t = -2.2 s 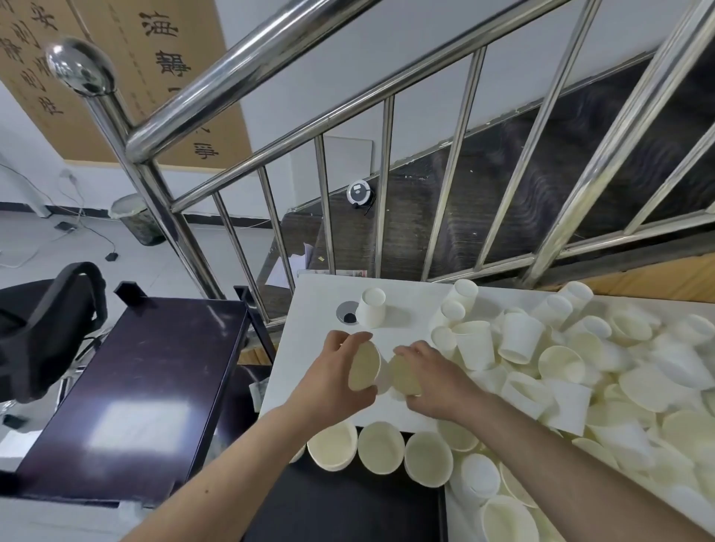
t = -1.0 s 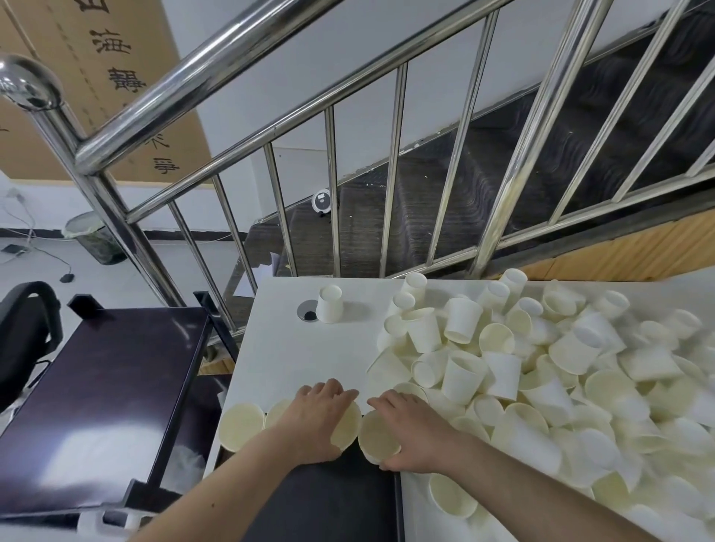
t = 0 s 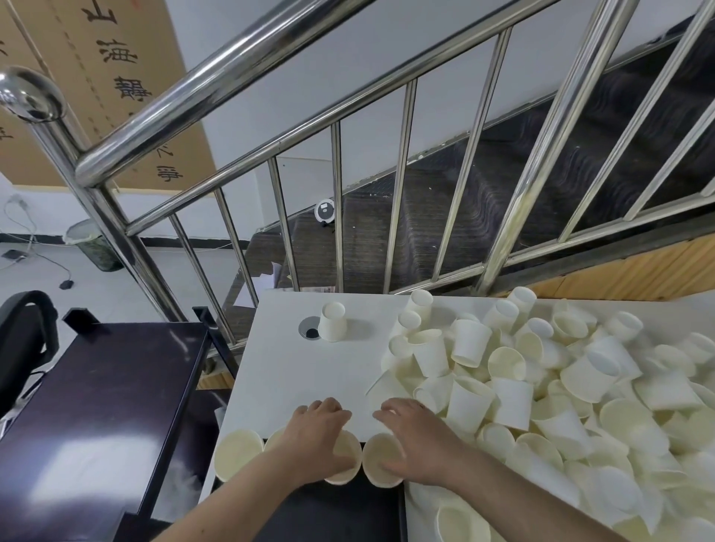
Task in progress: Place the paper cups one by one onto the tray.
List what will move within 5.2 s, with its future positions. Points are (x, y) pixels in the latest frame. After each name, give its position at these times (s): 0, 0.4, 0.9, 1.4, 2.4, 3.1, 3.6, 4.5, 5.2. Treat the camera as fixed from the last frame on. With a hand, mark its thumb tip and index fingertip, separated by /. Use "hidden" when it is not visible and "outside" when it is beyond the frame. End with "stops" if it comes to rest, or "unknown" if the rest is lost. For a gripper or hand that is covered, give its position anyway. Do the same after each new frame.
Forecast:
white paper cup: (430, 352) (430, 352) (419, 340) (378, 374) (369, 370) (355, 406) (343, 438) (345, 459) (340, 460)
white paper cup: (469, 342) (469, 342) (469, 342) (469, 342) (467, 334) (436, 375) (394, 440) (379, 460) (385, 461)
left hand: (352, 451)/(350, 411) (355, 405)/(355, 377) (367, 391)/(364, 359) (389, 390)/(385, 333) (377, 383)/(371, 328) (371, 428)/(360, 364) (352, 466)/(347, 400) (341, 477)/(350, 422) (393, 438)/(388, 395)
right hand: (379, 450)/(370, 403) (416, 350)/(422, 328) (422, 342)/(422, 345) (396, 384)/(383, 379) (464, 323)/(478, 333) (435, 394)/(453, 386) (391, 466)/(383, 403) (386, 480)/(380, 433) (445, 411)/(446, 381)

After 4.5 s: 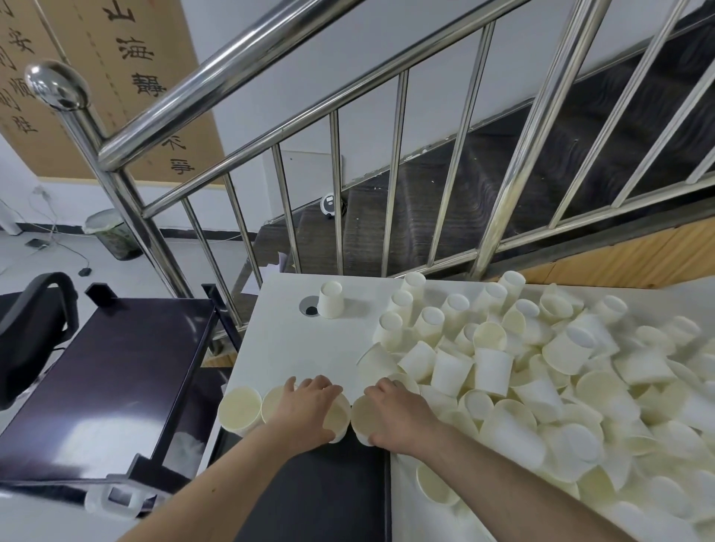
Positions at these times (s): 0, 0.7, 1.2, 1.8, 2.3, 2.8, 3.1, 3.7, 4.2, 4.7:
white paper cup: (489, 338) (489, 338) (489, 338) (492, 333) (418, 330) (336, 333) (317, 344) (323, 345) (324, 352) (325, 330)
white paper cup: (377, 363) (377, 363) (377, 363) (377, 363) (377, 363) (377, 363) (371, 361) (357, 339) (357, 354) (365, 335)
left hand: (331, 429)/(341, 384) (377, 394)/(375, 359) (421, 376)/(421, 344) (414, 365)/(414, 335) (427, 357)/(406, 298) (339, 347)/(329, 304) (318, 357)/(310, 323) (321, 360)/(316, 326) (321, 367)/(319, 330) (333, 343)/(320, 302)
right hand: (371, 433)/(368, 394) (426, 372)/(429, 348) (508, 331)/(514, 318) (511, 325)/(506, 316) (435, 326)/(423, 317) (392, 329)/(391, 317) (372, 360)/(371, 338) (364, 344)/(370, 341) (354, 369)/(354, 336) (361, 344)/(356, 308)

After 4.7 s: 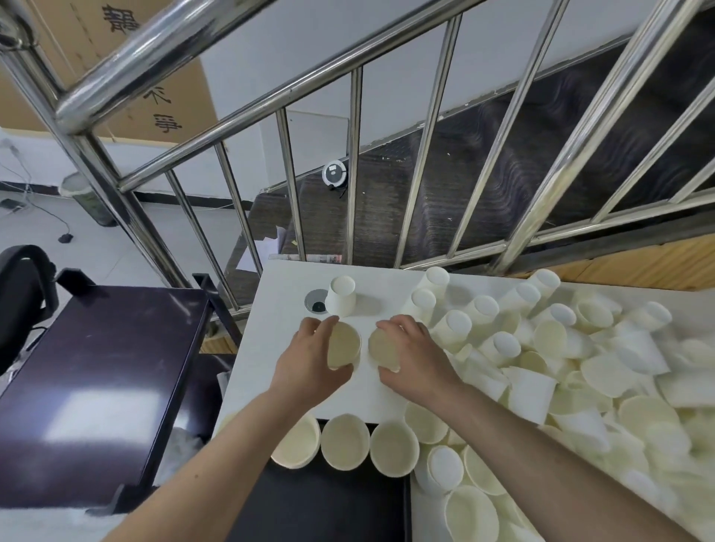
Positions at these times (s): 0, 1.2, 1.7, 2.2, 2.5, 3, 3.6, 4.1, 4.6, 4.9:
white paper cup: (342, 346) (226, 521) (231, 509) (225, 506) stops
white paper cup: (385, 349) (298, 516) (278, 506) (280, 505) (285, 510) stops
white paper cup: (341, 295) (341, 295) (341, 295) (341, 295) (341, 295) (341, 295) (341, 295) (348, 290) (364, 306) (370, 320)
left hand: (352, 362)/(335, 311) (242, 538)/(225, 467) (245, 530)/(236, 459) (242, 529)/(227, 467) (239, 510)/(223, 455) (344, 484)/(326, 428) (350, 340)/(344, 309) (348, 294)/(350, 266) (359, 300)/(352, 277) (364, 332)/(355, 302)
right hand: (383, 363)/(378, 319) outside/(297, 481) (264, 540)/(280, 482) (264, 535)/(282, 487) (287, 530)/(308, 485) (393, 492)/(402, 438) (392, 385)/(396, 353) (386, 341)/(387, 320) (393, 318)/(393, 313) (394, 319)/(385, 325)

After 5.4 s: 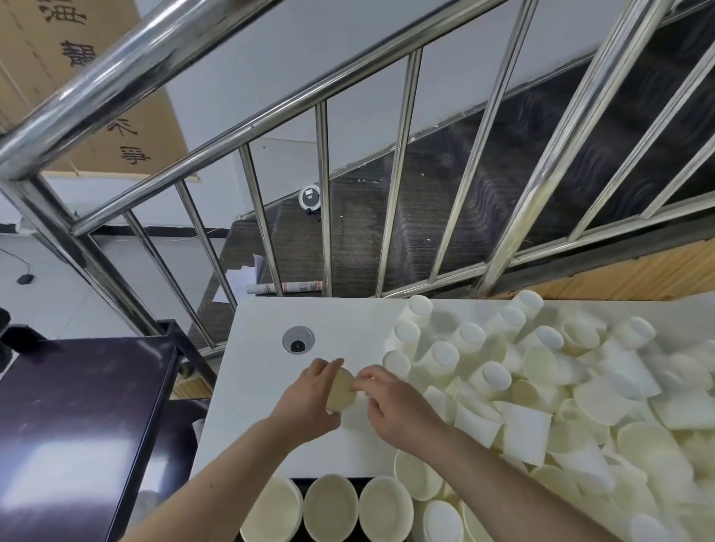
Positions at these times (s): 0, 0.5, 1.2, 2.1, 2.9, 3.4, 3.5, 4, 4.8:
white paper cup: (341, 390) (329, 397) (359, 371) (330, 397) (335, 513) outside outside outside outside
white paper cup: (395, 365) (392, 370) (386, 368) (365, 397) (405, 484) outside outside outside outside
left hand: (340, 409)/(341, 356) (328, 419)/(331, 364) (370, 387)/(362, 332) (325, 410)/(330, 369) outside/(342, 450) outside outside outside outside/(393, 514)
right hand: (373, 395)/(348, 382) (387, 379)/(382, 351) (378, 352)/(377, 354) (355, 417)/(358, 369) (403, 521)/(383, 438) outside outside outside outside/(433, 505)

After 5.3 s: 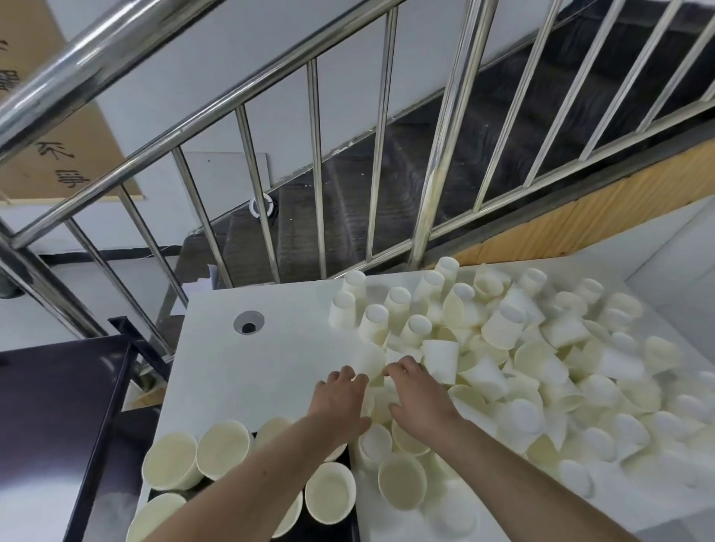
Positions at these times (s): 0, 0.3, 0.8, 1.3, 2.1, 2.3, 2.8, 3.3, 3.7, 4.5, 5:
white paper cup: (374, 402) (374, 402) (372, 403) (368, 385) (299, 429) (245, 459) (133, 504) (166, 520) (171, 523) (161, 523) (154, 523)
white paper cup: (400, 358) (400, 358) (398, 369) (393, 347) (358, 416) (319, 447) (211, 505) (212, 517) (208, 526) (215, 526) (215, 526)
left hand: (368, 414)/(364, 376) (369, 417)/(371, 377) (374, 404)/(365, 377) (367, 390)/(361, 361) (314, 446)/(302, 382) (265, 474)/(246, 407) (149, 525)/(128, 455) outside/(169, 478) outside/(172, 485) (204, 507)/(207, 458) (354, 472)/(350, 431)
right hand: (393, 397)/(384, 365) (403, 359)/(404, 341) (399, 358)/(404, 358) (384, 357)/(402, 361) (358, 450)/(345, 382) (313, 484)/(301, 410) (207, 537)/(193, 464) outside/(211, 474) outside/(213, 494) (261, 503)/(263, 470) (402, 462)/(402, 419)

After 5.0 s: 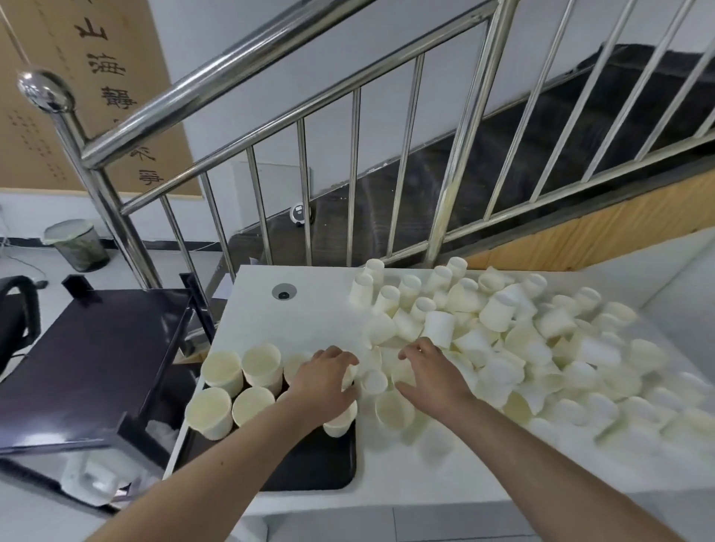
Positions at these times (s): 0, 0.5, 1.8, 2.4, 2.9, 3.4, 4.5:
white paper cup: (361, 291) (361, 291) (364, 285) (350, 310) (348, 314) (366, 284) (349, 308)
white paper cup: (385, 301) (385, 301) (385, 301) (385, 301) (382, 300) (385, 283) (376, 296)
left hand: (358, 376)/(357, 352) (373, 327)/(372, 310) (359, 281)/(354, 270) (348, 311)/(348, 282) (357, 315)/(351, 285) (375, 284)/(364, 259) (346, 306)/(349, 284)
right hand: (394, 377)/(398, 350) (400, 337)/(403, 319) (379, 280)/(372, 280) (378, 293)/(368, 280) (382, 296)/(383, 283) (386, 270)/(380, 272) (370, 302)/(374, 282)

